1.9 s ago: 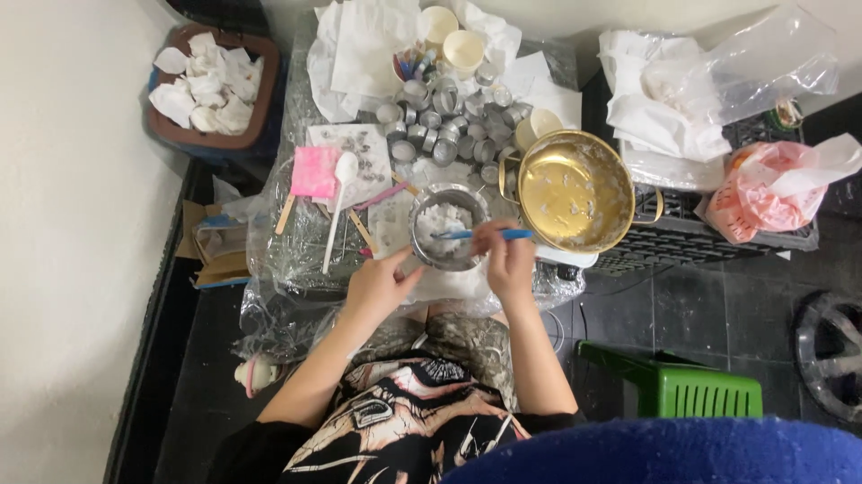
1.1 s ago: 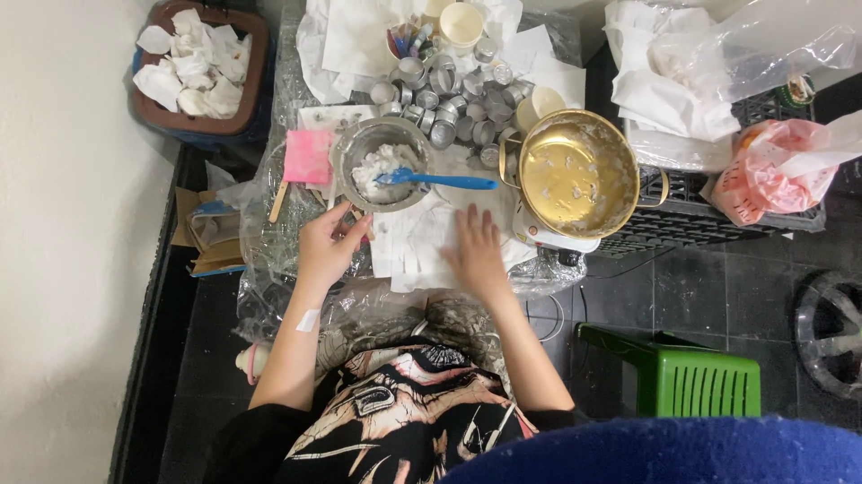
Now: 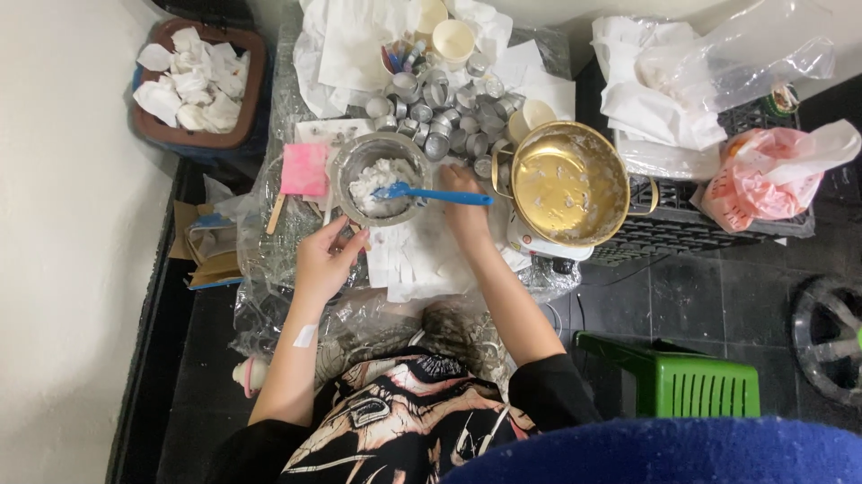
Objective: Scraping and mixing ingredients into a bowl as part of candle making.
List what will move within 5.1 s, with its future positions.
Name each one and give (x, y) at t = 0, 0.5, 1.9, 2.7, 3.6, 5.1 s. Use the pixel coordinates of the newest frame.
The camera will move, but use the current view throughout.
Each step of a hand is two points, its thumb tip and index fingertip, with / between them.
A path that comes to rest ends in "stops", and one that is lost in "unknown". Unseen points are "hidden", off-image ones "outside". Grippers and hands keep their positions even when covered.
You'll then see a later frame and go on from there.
metal strainer bowl with white wax: (381, 179) (377, 176) (441, 222) (436, 225) (440, 221) (453, 226)
blue spatula: (434, 195) (434, 195) (467, 239) (488, 229) (497, 241) (475, 270)
left hand: (366, 235)/(353, 216) (364, 232)/(351, 213) (411, 269)/(403, 245) (406, 269)/(398, 244) (414, 269)/(404, 251) (430, 275)/(419, 270)
right hand: (455, 189)/(444, 168) (442, 226)/(448, 218) (477, 238)/(485, 240) (505, 223)/(511, 222) (501, 231)/(514, 240) (481, 252)/(472, 261)

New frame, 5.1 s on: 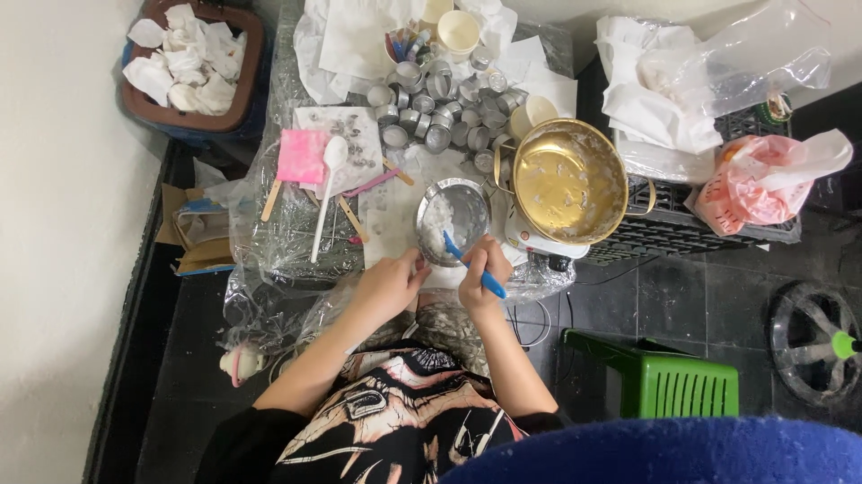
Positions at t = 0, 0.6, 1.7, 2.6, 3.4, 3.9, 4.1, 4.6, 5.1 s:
metal strainer bowl with white wax: (453, 222) (455, 222) (439, 216) (439, 220) (440, 220) (444, 222) (442, 219) (444, 207) (436, 202)
blue spatula: (473, 266) (497, 236) (468, 249) (490, 235) (468, 244) (484, 217) (481, 214) (462, 216) (483, 212)
left hand: (428, 270)/(416, 265) (431, 271)/(420, 264) (416, 266)/(403, 264) (414, 268)/(399, 265) (414, 266)/(405, 259) (420, 265)/(407, 258) (414, 263)/(404, 257) (421, 252)/(406, 252) (416, 249)/(406, 248)
right hand: (481, 248)/(471, 257) (520, 208)/(503, 226) (470, 255)/(471, 258) (485, 226)/(487, 227) (471, 229)/(468, 240) (482, 203)/(479, 215) (482, 198)/(478, 212) (461, 198)/(460, 212) (482, 191)/(477, 203)

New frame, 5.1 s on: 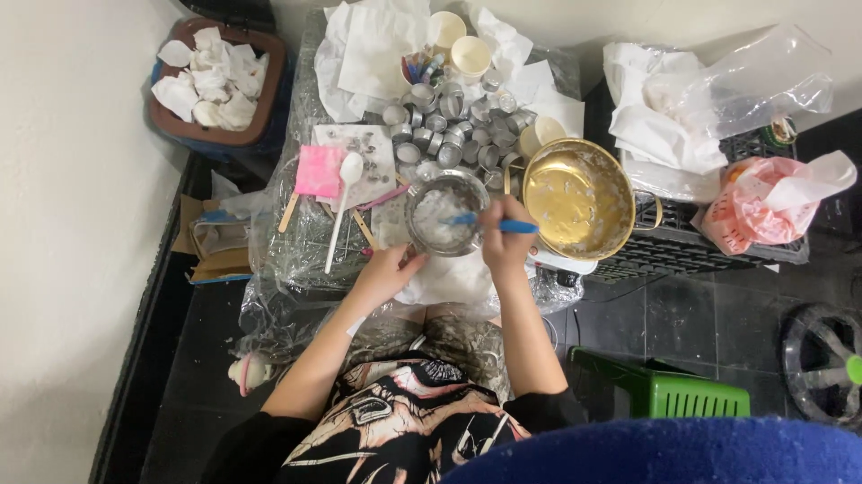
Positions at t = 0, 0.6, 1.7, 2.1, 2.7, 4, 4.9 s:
blue spatula: (493, 223) (491, 225) (457, 232) (471, 229) (484, 225) (502, 249) (495, 225)
right hand: (493, 203)/(488, 215) (495, 206)/(487, 215) (444, 216)/(453, 226) (465, 209)/(464, 224) (477, 207)/(480, 219) (507, 225)/(499, 255) (529, 203)/(507, 226)

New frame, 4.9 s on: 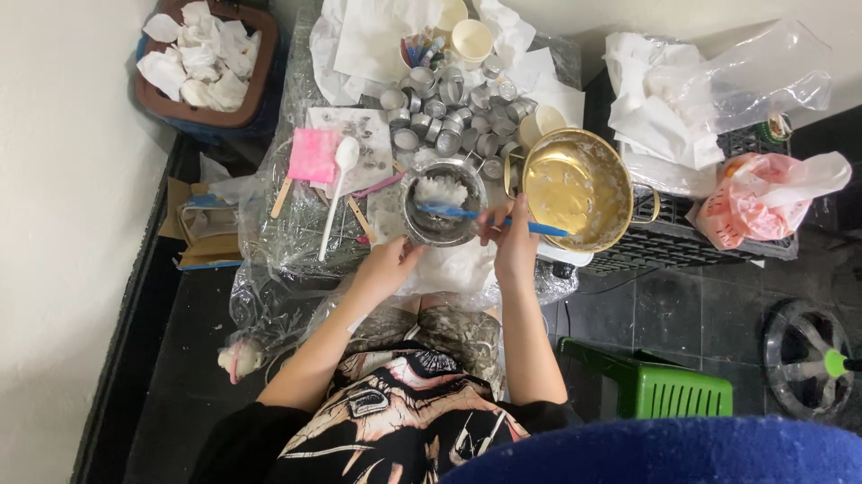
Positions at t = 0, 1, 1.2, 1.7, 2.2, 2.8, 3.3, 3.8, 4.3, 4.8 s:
left hand: (424, 250)/(408, 256) (423, 241)/(409, 255) (418, 246)/(402, 259) (410, 249)/(385, 250) (407, 248)/(382, 248) (439, 241)/(427, 213) (463, 246)/(451, 238) (458, 239)/(453, 233) (455, 242)/(449, 236) (448, 232)/(448, 229)
right hand: (527, 197)/(504, 221) (468, 230)/(473, 209) (480, 225)/(482, 218) (469, 232)/(464, 235) (458, 257)/(458, 244) (472, 236)/(463, 224) (472, 239)/(466, 225) (467, 242)/(461, 229) stops

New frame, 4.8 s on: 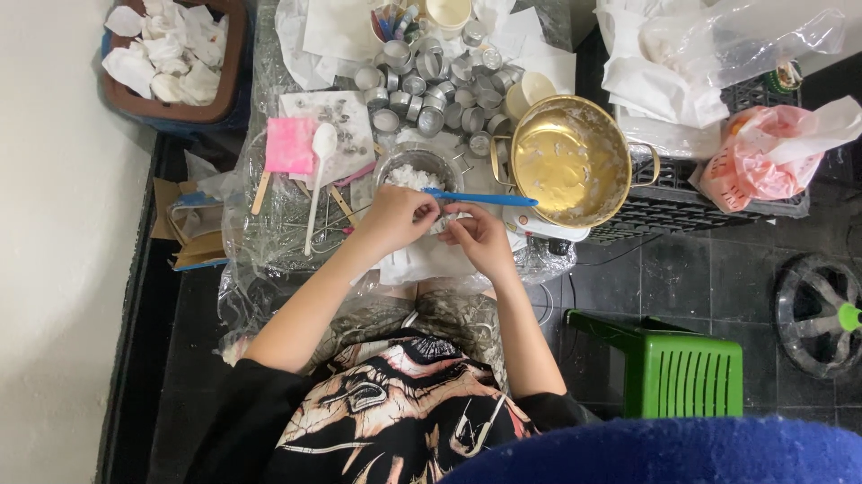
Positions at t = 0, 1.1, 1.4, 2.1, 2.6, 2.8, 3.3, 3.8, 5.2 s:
thin metal pin: hidden hidden hidden hidden (346, 208) (403, 195) (460, 221) (466, 214) (458, 201)
left hand: (434, 215)/(435, 212) (342, 216)/(338, 204) (332, 205)/(319, 198) (338, 211)/(327, 211) (339, 218)/(337, 212) (391, 204)/(392, 198) (423, 236)/(407, 197) (401, 243)/(392, 227) (403, 237)/(383, 244)
right hand: (453, 223)/(447, 209) (463, 205)/(461, 194) (459, 213)/(459, 198) (457, 216)/(459, 201) (460, 215)/(460, 202) (460, 214)/(460, 197) (477, 222)/(474, 210) (482, 223)/(478, 214) (480, 223)/(462, 202)

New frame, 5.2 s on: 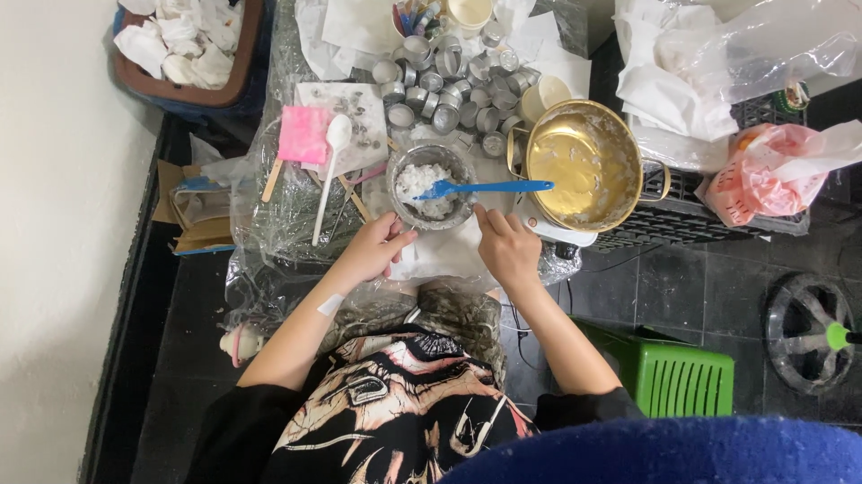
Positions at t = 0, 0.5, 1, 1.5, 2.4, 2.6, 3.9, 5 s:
right hand: (492, 226)/(476, 204) (490, 226)/(474, 210) (486, 219)/(489, 218) (481, 223)/(487, 223) (492, 230)/(489, 223) (489, 233)/(488, 231) (484, 231)/(484, 228) (482, 226)/(477, 220)

